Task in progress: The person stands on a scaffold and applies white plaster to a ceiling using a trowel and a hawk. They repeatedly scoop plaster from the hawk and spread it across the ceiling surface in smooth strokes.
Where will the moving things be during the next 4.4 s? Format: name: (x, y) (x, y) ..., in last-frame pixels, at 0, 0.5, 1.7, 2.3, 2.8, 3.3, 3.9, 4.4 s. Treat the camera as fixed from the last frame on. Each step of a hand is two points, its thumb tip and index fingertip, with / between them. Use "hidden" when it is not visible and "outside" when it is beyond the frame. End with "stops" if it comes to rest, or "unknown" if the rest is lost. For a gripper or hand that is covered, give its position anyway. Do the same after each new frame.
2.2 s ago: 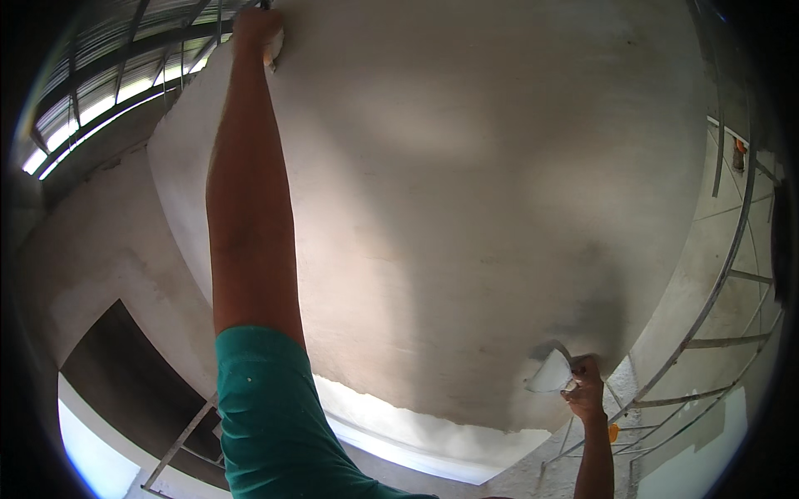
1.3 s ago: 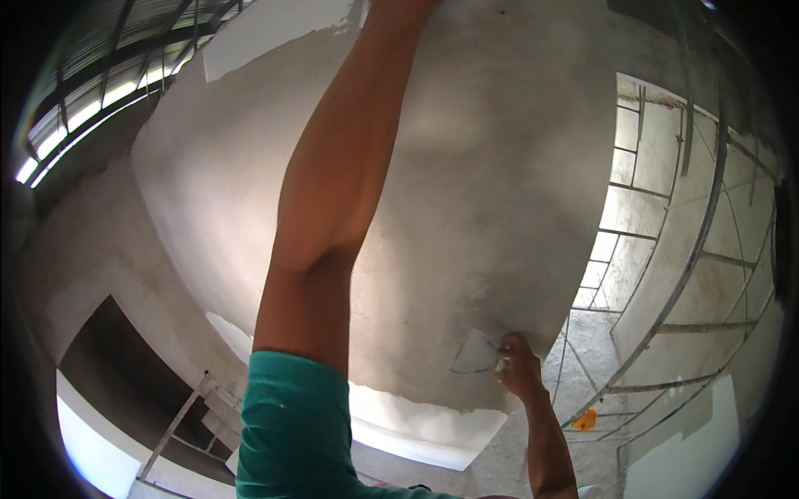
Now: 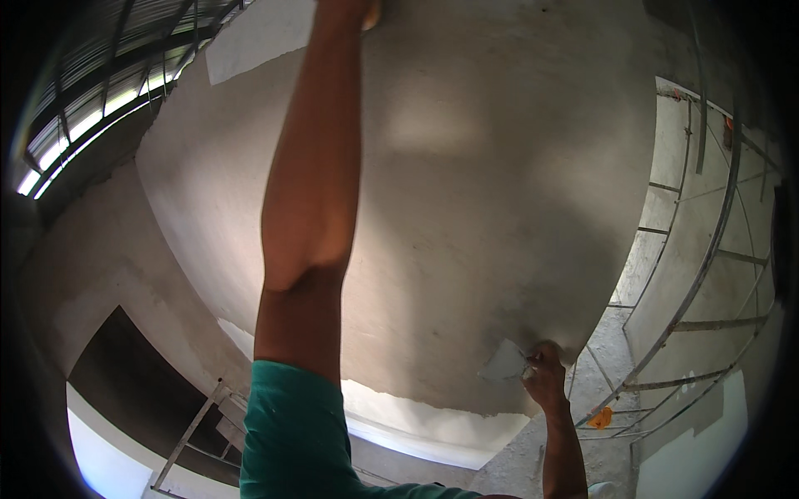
plastering trowel with orange and black handle: (372, 12) (216, 43) hidden (475, 15) hidden hidden outside (643, 9)
left hand: outside (223, 30)/(211, 37) outside (457, 24)/outside outside outside outside (628, 2)/outside

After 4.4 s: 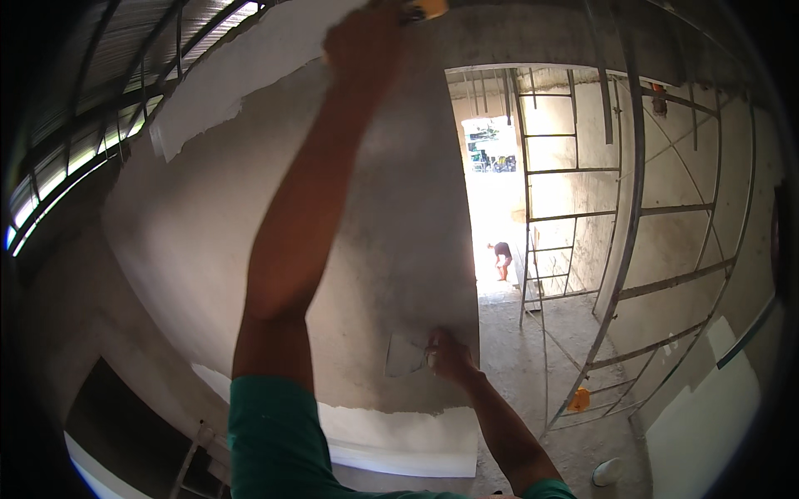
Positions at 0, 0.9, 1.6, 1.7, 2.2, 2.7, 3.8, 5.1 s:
plastering trowel with orange and black handle: (406, 14) hidden (361, 21) (387, 53) (350, 33) (311, 15) (411, 39) (202, 68)
wide plaster-covered putty knife: (407, 356) (395, 362) (391, 362) (401, 359) (395, 360) (397, 357) (395, 357) (407, 354)
left hand: (383, 18)/(382, 0) outside (355, 26)/(362, 5) (377, 63)/(385, 37) outside (300, 15)/outside (417, 56)/(419, 31) (208, 71)/(200, 70)

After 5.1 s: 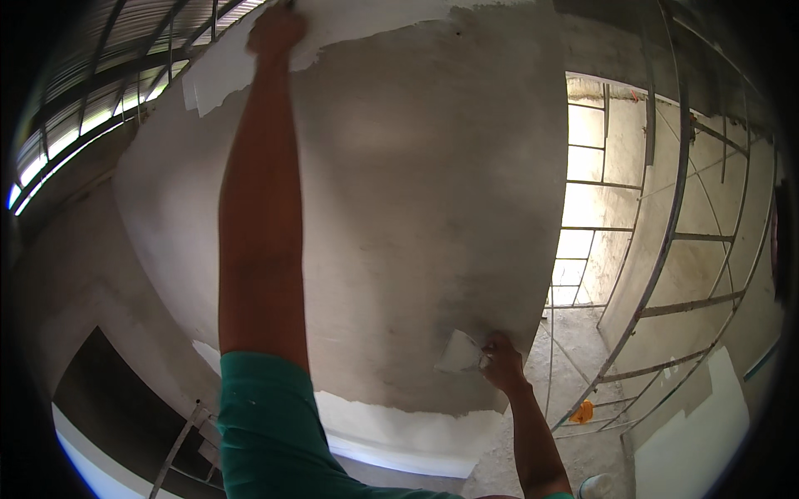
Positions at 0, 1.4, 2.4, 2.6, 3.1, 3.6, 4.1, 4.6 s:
plastering trowel with orange and black handle: (288, 12) (359, 373) (206, 156) (180, 109) (198, 121) (182, 92) (193, 98) (207, 106)
wide plaster-covered putty knife: (463, 353) (408, 368) (478, 327) (477, 326) (492, 329) (490, 330) (475, 326) (470, 327)
left hand: (298, 17)/(284, 16) (345, 382)/(357, 362) (209, 174)/(209, 172) (179, 124)/(175, 108) (189, 136)/(190, 117) (199, 68)/(193, 69) (224, 43)/(218, 34) (209, 91)/(202, 93)
right hand: (485, 362)/(483, 352) (424, 396)/(433, 378) (474, 339)/(487, 326) (472, 336)/(487, 324) (482, 341)/(496, 328) (481, 341)/(496, 328) (469, 337)/(487, 326) (468, 338)/(481, 328)

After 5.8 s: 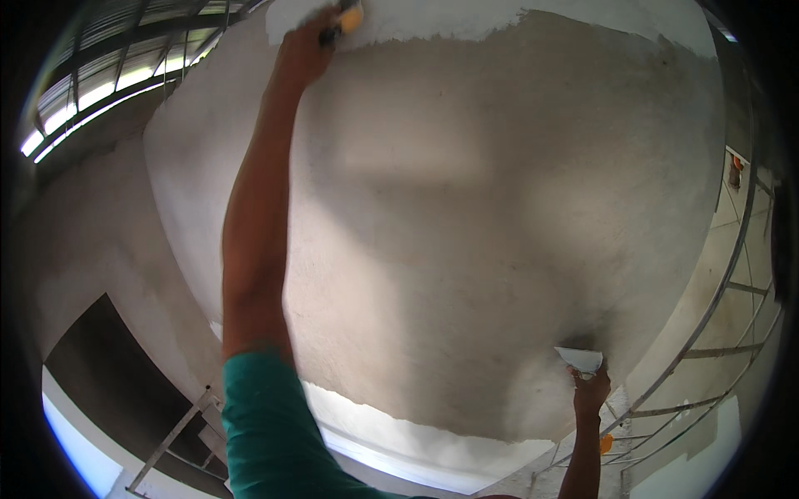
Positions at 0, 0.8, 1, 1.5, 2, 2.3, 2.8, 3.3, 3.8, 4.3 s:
plastering trowel with orange and black handle: (341, 24) (487, 11) (530, 16) (254, 17) (247, 24) (241, 28) (230, 38) (286, 5) (616, 28) outside
wide plaster-covered putty knife: (582, 361) (573, 364) (567, 361) (571, 366) (566, 364) (572, 359) (609, 358) (601, 361) (593, 358) (605, 359)
left hand: (326, 38)/(332, 12) outside outside (262, 19)/(251, 18) outside unknown
right hand: (571, 371)/(591, 359) (572, 374)/(586, 365) (568, 373)/(580, 366) (570, 374)/(582, 364) (572, 375)/(581, 370) (574, 373)/(586, 362) (600, 369)/(616, 358) (597, 369)/(612, 356) (596, 371)/(608, 362) (597, 370)/(614, 357)

